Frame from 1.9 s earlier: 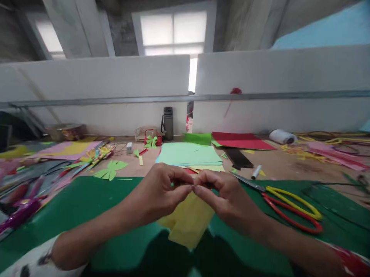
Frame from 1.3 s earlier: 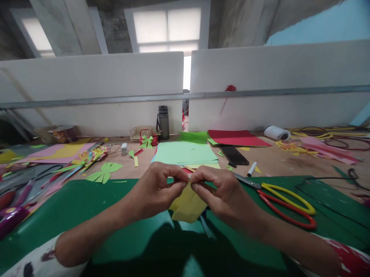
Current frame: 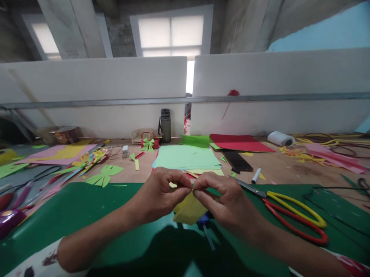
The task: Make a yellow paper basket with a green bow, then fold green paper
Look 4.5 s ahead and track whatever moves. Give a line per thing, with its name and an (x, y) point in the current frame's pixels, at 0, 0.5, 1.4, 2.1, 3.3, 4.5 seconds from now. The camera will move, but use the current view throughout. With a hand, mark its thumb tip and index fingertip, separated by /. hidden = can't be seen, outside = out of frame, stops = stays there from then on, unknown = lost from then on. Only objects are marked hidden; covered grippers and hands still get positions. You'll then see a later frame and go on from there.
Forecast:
yellow paper basket with strip handle: (190, 207) (190, 201) (203, 200) (171, 176) (158, 174) (166, 187)
blue hot glue gun: (204, 219) (204, 219) (204, 219) (204, 219) (197, 200) hidden
left hand: (191, 188)/(194, 194) (188, 183)/(193, 189) (203, 205)/(205, 213) (172, 186)/(182, 190) (161, 186)/(169, 183) (167, 195)/(177, 192)
right hand: (196, 190)/(195, 196) (197, 185)/(193, 191) (205, 174)/(207, 177) (195, 183)/(201, 196) (214, 208)/(204, 200) unknown

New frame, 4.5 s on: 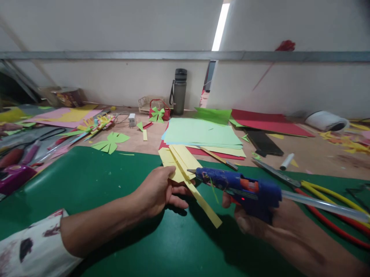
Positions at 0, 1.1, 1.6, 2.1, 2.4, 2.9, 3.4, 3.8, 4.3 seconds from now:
yellow paper basket with strip handle: (180, 163) (190, 175) (184, 168) stops
blue hot glue gun: hidden (241, 175) (239, 195) (238, 210) (236, 209) (234, 208) stops
left hand: (180, 171)/(192, 170) (189, 180)/(204, 182) (183, 173)/(194, 178) (184, 173)/(193, 179) (185, 173)/(193, 180) (183, 174)/(191, 180) (185, 172)/(195, 180) stops

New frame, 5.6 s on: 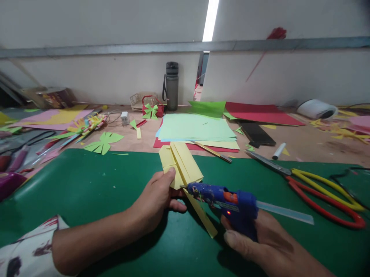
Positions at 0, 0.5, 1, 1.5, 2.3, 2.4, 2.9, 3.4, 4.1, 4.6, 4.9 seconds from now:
yellow paper basket with strip handle: (180, 164) (181, 164) (181, 164) (175, 160) (180, 159) (182, 160) (185, 163) (186, 159) (189, 159) (191, 159) (192, 160)
blue hot glue gun: (227, 203) (224, 203) (232, 200) (247, 151) (247, 168) stops
left hand: (177, 169)/(189, 175) (177, 170)/(189, 174) (177, 169)/(189, 174) (171, 163)/(182, 162) (171, 162)/(189, 160) (172, 164)/(191, 161) (175, 165)/(189, 158) (174, 163)/(189, 154) (177, 163)/(193, 154) (180, 164)/(192, 154) (182, 165)/(194, 153)
right hand: (221, 230)/(208, 202) (220, 230)/(207, 198) (226, 229)/(214, 211) (273, 163)/(255, 141) (206, 210)/(199, 212) (203, 214)/(199, 218) (196, 204)/(206, 215) (193, 192)/(206, 206) (200, 190)/(208, 204) stops

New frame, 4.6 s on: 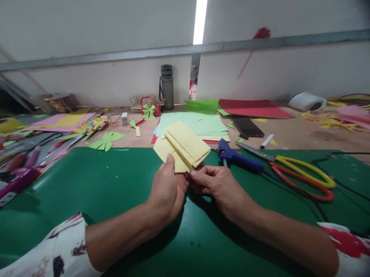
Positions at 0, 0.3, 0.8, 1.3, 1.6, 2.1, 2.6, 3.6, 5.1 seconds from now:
yellow paper basket with strip handle: (182, 148) (183, 148) (184, 148) (185, 149) (184, 148) (186, 147) (187, 145) (193, 149) (201, 150)
left hand: (172, 153)/(184, 144) (174, 153)/(185, 144) (175, 154)/(187, 145) (179, 155)/(190, 146) (180, 155)/(191, 146) (180, 159)/(192, 147) (197, 166)/(201, 164) (186, 164)/(190, 151) (183, 160)/(180, 164)
right hand: (187, 171)/(196, 183) (186, 170)/(196, 182) (186, 172)/(193, 182) (186, 173)/(192, 182) (185, 171)/(190, 180) (188, 175)/(195, 182) (190, 173)/(195, 180) (210, 140)/(203, 140) (204, 154)/(198, 154)

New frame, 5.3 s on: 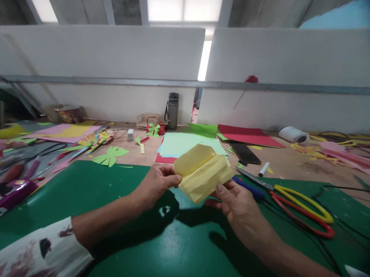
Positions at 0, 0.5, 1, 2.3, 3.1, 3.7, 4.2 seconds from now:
yellow paper basket with strip handle: (202, 172) (212, 207) (210, 204) (208, 200) (205, 206) (202, 207) (203, 209)
left hand: (186, 181)/(183, 182) (185, 201)/(185, 203) (189, 199)/(185, 201) (190, 192)/(191, 187) (183, 195)/(190, 190) (183, 189)/(190, 182) (184, 195)/(186, 199)
right hand: (214, 181)/(206, 172) (207, 186)/(204, 177) (206, 190)/(203, 195) (206, 189)/(204, 192) (206, 194)/(207, 202) (205, 195)/(212, 204) (205, 197)/(210, 207)

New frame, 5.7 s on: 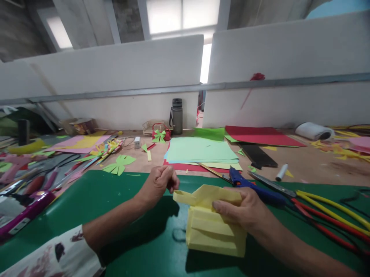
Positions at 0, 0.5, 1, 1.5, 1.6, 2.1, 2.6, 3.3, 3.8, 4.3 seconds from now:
yellow paper basket with strip handle: (215, 220) (210, 199) (206, 190) (203, 189) (199, 183) (184, 197) (181, 196) (179, 191) stops
left hand: (176, 168)/(175, 187) (180, 170)/(174, 183) (179, 168)/(180, 186) (191, 180)/(193, 176) (188, 174)/(190, 174) (182, 206)/(183, 214) (185, 224)/(189, 224) (183, 218)/(185, 225) stops
right hand: (210, 204)/(212, 208) (210, 182)/(206, 184) (209, 179)/(206, 180) (209, 184)/(205, 187) (209, 185)/(207, 176) (198, 213)/(195, 213) (193, 221)/(193, 221) (190, 208)/(196, 219) (191, 206)/(197, 214) (191, 206)/(196, 213)

